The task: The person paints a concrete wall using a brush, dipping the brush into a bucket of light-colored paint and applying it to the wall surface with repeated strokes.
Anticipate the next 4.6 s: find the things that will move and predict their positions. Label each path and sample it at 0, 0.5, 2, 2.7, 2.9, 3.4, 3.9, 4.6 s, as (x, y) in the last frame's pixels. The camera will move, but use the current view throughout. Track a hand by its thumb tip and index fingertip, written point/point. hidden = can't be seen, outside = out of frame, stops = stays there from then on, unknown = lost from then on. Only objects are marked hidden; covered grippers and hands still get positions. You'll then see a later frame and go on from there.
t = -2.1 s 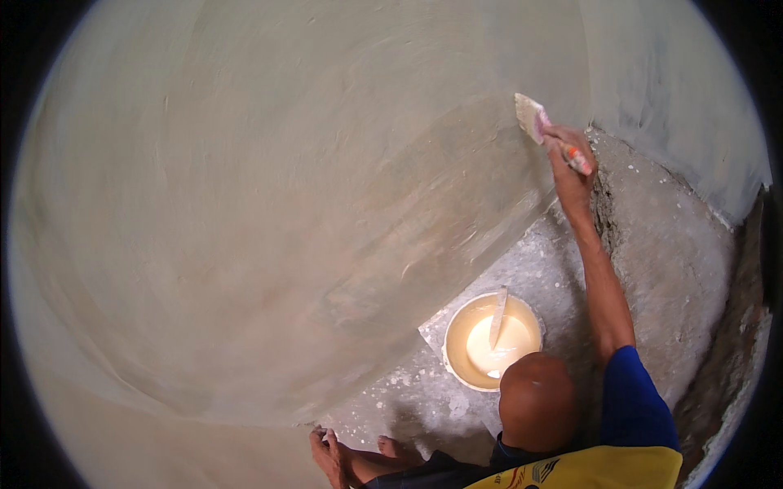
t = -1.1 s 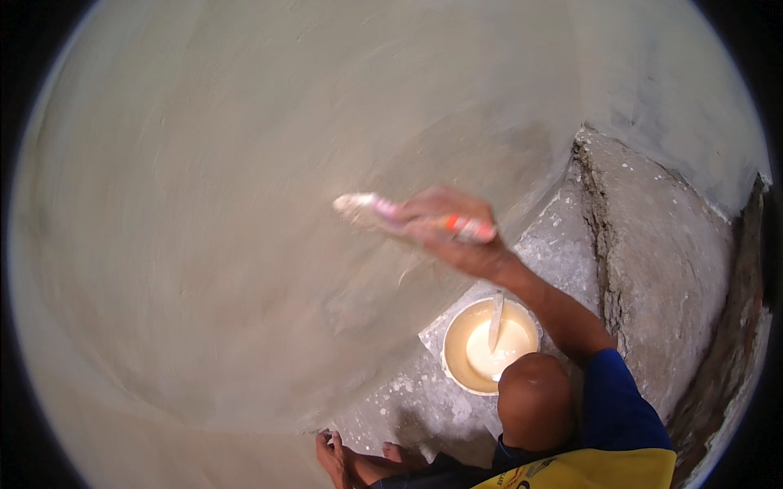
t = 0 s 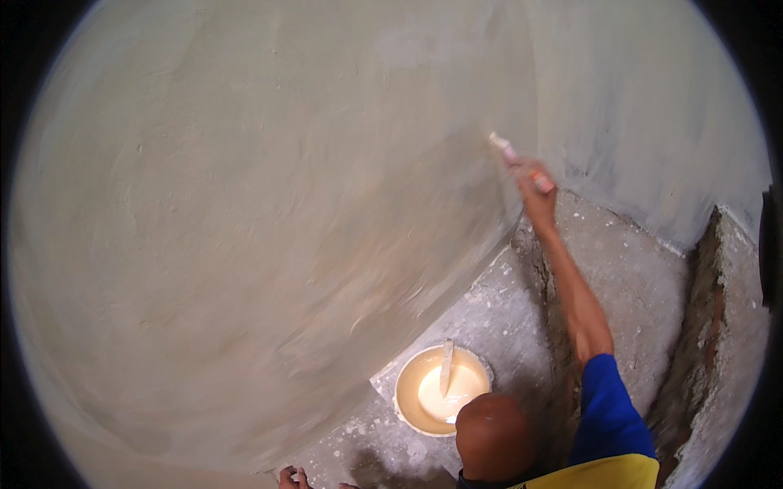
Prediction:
wide paintbrush with pink and orange handle: (517, 161) (526, 168) (469, 214) (461, 216) (471, 253) (438, 393) (438, 400) (430, 237)
right hand: (518, 171)/(517, 158) (529, 172)/(526, 168) (478, 225)/(476, 215) (470, 229)/(464, 220) (486, 260)/(480, 252) (438, 399)/(439, 397) (437, 404)/(445, 404) (466, 237)/(454, 222)

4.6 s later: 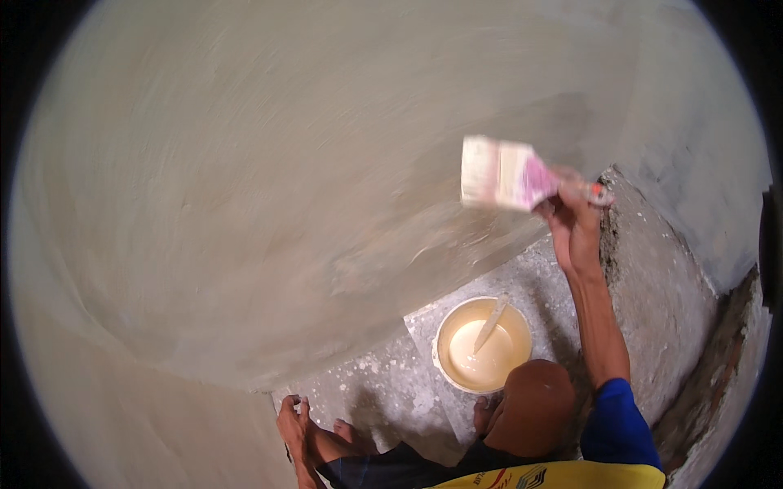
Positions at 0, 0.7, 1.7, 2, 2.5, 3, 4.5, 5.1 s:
wide paintbrush with pink and orange handle: (530, 180) (442, 175) (594, 100) (541, 128) (609, 86) (412, 233) (348, 296) (329, 284)
left hand: (304, 400)/(296, 398) (303, 402)/(295, 402) (301, 404)/(295, 405) (302, 406)/(295, 407) (303, 404)/(295, 405) (302, 405)/(296, 406) (295, 413)/(288, 413) (301, 405)/(294, 405)
right hand: (567, 190)/(555, 173) (460, 198)/(455, 176) (603, 107)/(599, 96) (540, 149)/(542, 129) (607, 94)/(604, 84) (429, 245)/(421, 234) (363, 312)/(352, 302) (358, 292)/(340, 278)

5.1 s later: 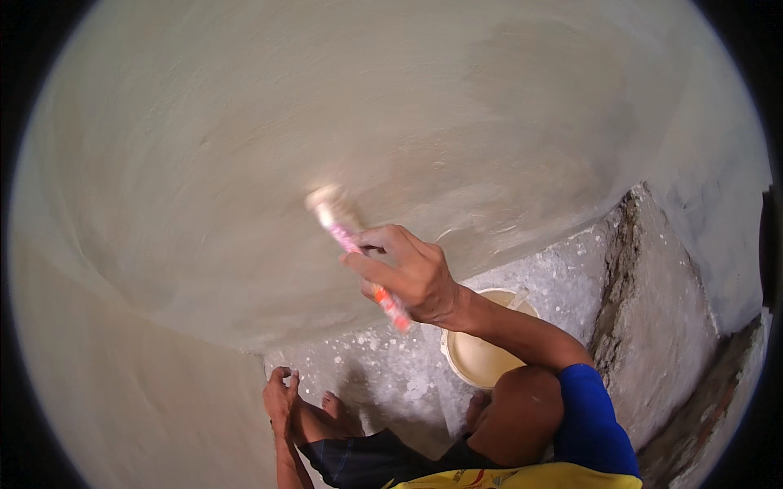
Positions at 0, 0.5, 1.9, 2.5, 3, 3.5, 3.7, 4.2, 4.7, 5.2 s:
wide paintbrush with pink and orange handle: (352, 248) (537, 143) (542, 197) (502, 296) (518, 320) (568, 340) (584, 329) (647, 297) (485, 270) (470, 282)
small white paint bucket: (489, 342) (489, 342) (489, 342) (489, 338) (493, 334) (491, 329) (508, 327) (527, 314) (521, 261) (530, 255)
left hand: (295, 373)/(287, 373) (293, 375)/(286, 375) (366, 368)/(366, 358) (457, 351)/(454, 356) (459, 353)/(453, 353) (432, 356)/(422, 358) (436, 363)/(429, 360) (438, 369)/(439, 360) (400, 348)/(404, 339) (391, 351)/(397, 333)
right hand: (381, 262)/(366, 244) (527, 171)/(533, 149) (540, 218)/(543, 204) (501, 318)/(499, 294) (514, 328)/(524, 313) (579, 337)/(577, 333) (598, 330)/(597, 324) (668, 301)/(655, 298) (475, 252)/(492, 259) (459, 273)/(478, 274)

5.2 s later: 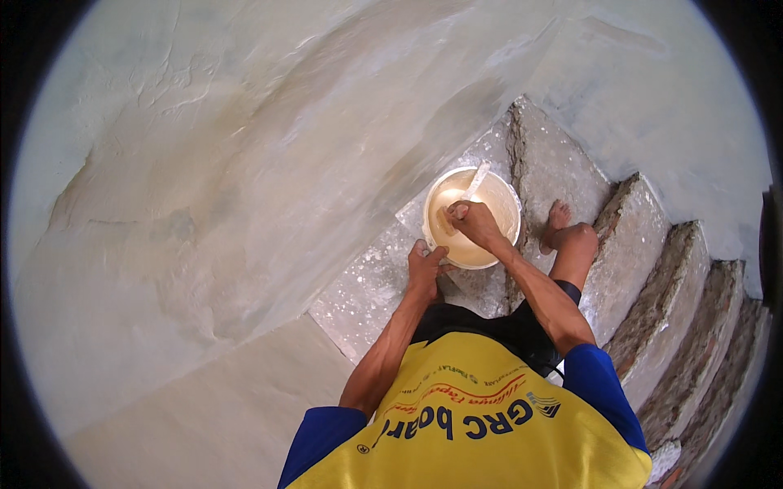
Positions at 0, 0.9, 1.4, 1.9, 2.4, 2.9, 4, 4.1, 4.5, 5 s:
wide paintbrush with pink and orange handle: (453, 216) (528, 186) (514, 93) (526, 30) (450, 42) (300, 142) (520, 23) (426, 73) (461, 71) (324, 214)
small white paint bucket: (472, 218) (521, 187) (501, 192) (451, 232) (446, 246) (440, 255) (429, 256) (430, 255) (431, 251) (436, 251)
left hand: (446, 245)/(441, 240) (454, 225)/(451, 220) (444, 235)/(439, 229) (411, 270)/(407, 266) (404, 282)/(401, 274) (402, 280)/(399, 274) (403, 279)/(399, 276) (402, 279)/(398, 276) (398, 284)/(395, 280) (399, 285)/(397, 279)
right hand: (450, 216)/(453, 212) (546, 188)/(535, 184) (551, 108)/(532, 93) (524, 53)/(528, 32) (467, 84)/(465, 57) (360, 134)/(336, 107) (507, 57)/(512, 32) (431, 120)/(429, 89) (469, 99)/(464, 88) (361, 216)/(343, 208)

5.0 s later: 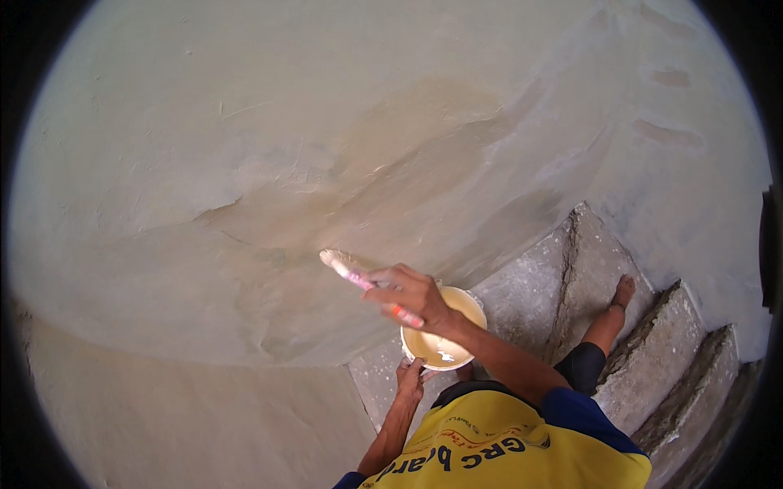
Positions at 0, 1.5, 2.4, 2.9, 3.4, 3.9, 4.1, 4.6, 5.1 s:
wide paintbrush with pink and orange handle: (366, 284) (410, 219) (448, 323) (460, 313) (498, 298) (539, 152) (568, 102) (506, 138) (604, 110)
small white paint bucket: (444, 331) (441, 329) (463, 321) (476, 314) (474, 311) (474, 307) (471, 309) (467, 310) (466, 313)
left hand: (423, 358)/(424, 353) (422, 359)/(419, 358) (438, 349)/(438, 344) (450, 342)/(448, 338) (448, 339)/(447, 334) (448, 338)/(450, 331) (447, 339)/(448, 333) stops
right hand: (392, 292)/(379, 283) (424, 243)/(416, 230) (447, 322)/(449, 321) (462, 321)/(461, 317) (510, 300)/(504, 294) (568, 167)/(558, 155) (587, 115)/(583, 105) (520, 171)/(520, 141) (599, 128)/(598, 117)

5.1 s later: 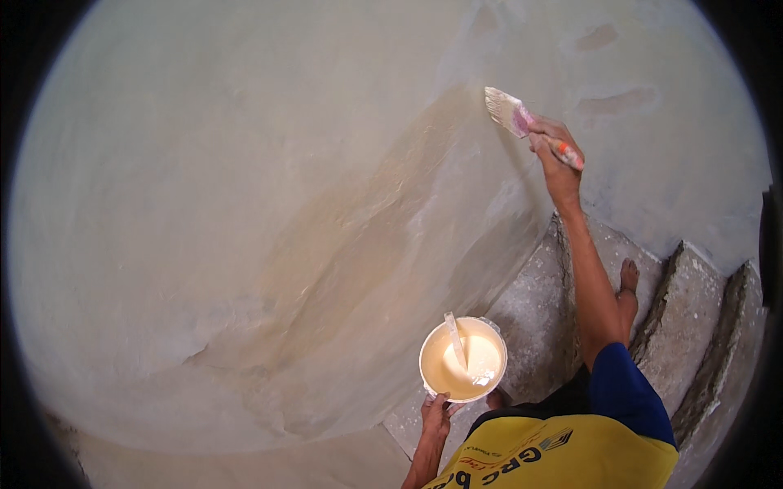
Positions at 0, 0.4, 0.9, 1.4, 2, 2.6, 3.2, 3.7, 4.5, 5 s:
wide paintbrush with pink and orange handle: (527, 123) (475, 207) (423, 255) (522, 161) (520, 66) (489, 38) (454, 40) (473, 111) (417, 236) (464, 172)
right hand: (527, 146)/(524, 134) (494, 221)/(487, 212) (440, 281)/(428, 267) (519, 184)/(516, 172) (524, 82)/(520, 71) (510, 42)/(503, 41) (479, 47)/(469, 41) (490, 121)/(481, 110) (441, 246)/(427, 235) (481, 196)/(469, 187)

